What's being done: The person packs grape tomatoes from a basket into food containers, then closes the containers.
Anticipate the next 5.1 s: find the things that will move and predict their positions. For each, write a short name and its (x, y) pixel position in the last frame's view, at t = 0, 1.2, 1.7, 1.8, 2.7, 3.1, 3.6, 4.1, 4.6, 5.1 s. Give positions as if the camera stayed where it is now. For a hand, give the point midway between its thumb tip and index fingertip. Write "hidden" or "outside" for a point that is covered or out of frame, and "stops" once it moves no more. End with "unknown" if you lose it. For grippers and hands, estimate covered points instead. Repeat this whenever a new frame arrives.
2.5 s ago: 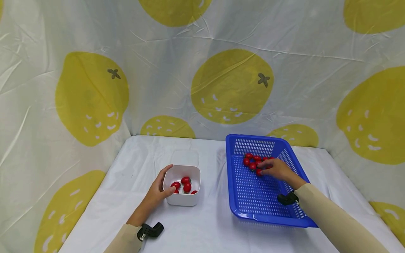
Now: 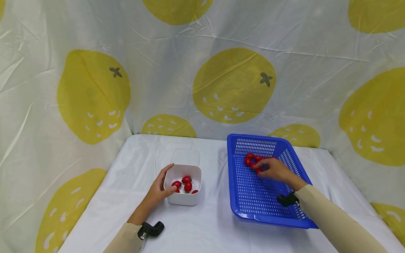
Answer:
red grape tomato: (258, 170) (235, 163) (223, 159) (220, 159) (199, 169) (197, 171) (195, 185) stops
right hand: (261, 173) (238, 165) (226, 162) (223, 162) (201, 172) (198, 173) (198, 173) (207, 170) (225, 164) (242, 158)

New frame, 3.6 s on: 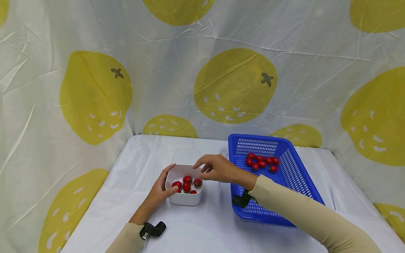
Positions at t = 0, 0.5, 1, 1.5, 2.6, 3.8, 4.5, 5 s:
right hand: (200, 174) (208, 171) (226, 165) (244, 159) (257, 163) (257, 170) (257, 168) (254, 165)

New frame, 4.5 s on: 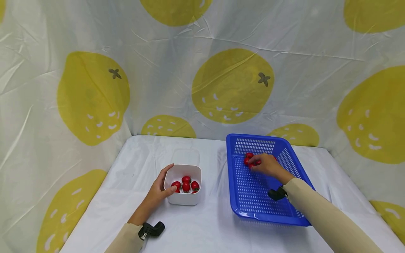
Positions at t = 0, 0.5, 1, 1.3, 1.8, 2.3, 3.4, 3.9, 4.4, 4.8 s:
red grape tomato: (250, 164) (248, 162) (240, 159) (230, 161) (214, 165) (205, 169) (191, 187) stops
right hand: (255, 167) (252, 164) (244, 161) (234, 162) (217, 166) (208, 171) (203, 174) (205, 174) (216, 168) (225, 160)

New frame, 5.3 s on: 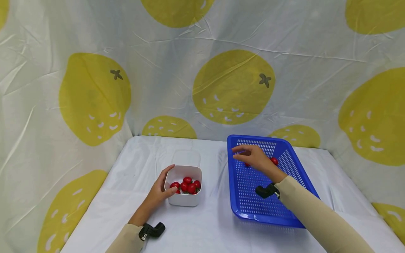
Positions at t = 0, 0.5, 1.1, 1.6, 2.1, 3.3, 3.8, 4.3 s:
red grape tomato: (247, 164) (247, 164) (247, 164) (247, 163) (247, 163) (246, 162) (244, 158) (241, 152)
right hand: (238, 154) (245, 154) (252, 156) (252, 160) (251, 164) (251, 163) (248, 159) (244, 153)

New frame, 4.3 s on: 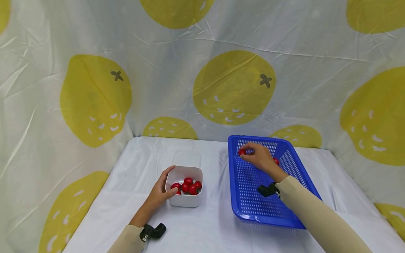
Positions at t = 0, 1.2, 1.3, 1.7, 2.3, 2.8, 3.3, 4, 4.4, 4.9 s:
red grape tomato: (242, 153) (210, 157) (208, 158) (201, 162) (196, 167) (179, 180) stops
right hand: (245, 154) (213, 159) (211, 160) (202, 165) (199, 169) (199, 169) (204, 168) (220, 163) (227, 158) (241, 152)

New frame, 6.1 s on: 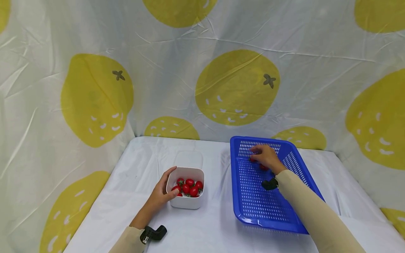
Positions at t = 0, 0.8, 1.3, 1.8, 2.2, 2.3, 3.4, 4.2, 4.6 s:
red grape tomato: (252, 160) (252, 158) (252, 158) (252, 155) (251, 153) (251, 152) (231, 149) (205, 160) (196, 170)
right hand: (255, 154) (256, 159) (256, 160) (255, 157) (255, 154) (255, 154) (234, 150) (209, 160) (199, 170)

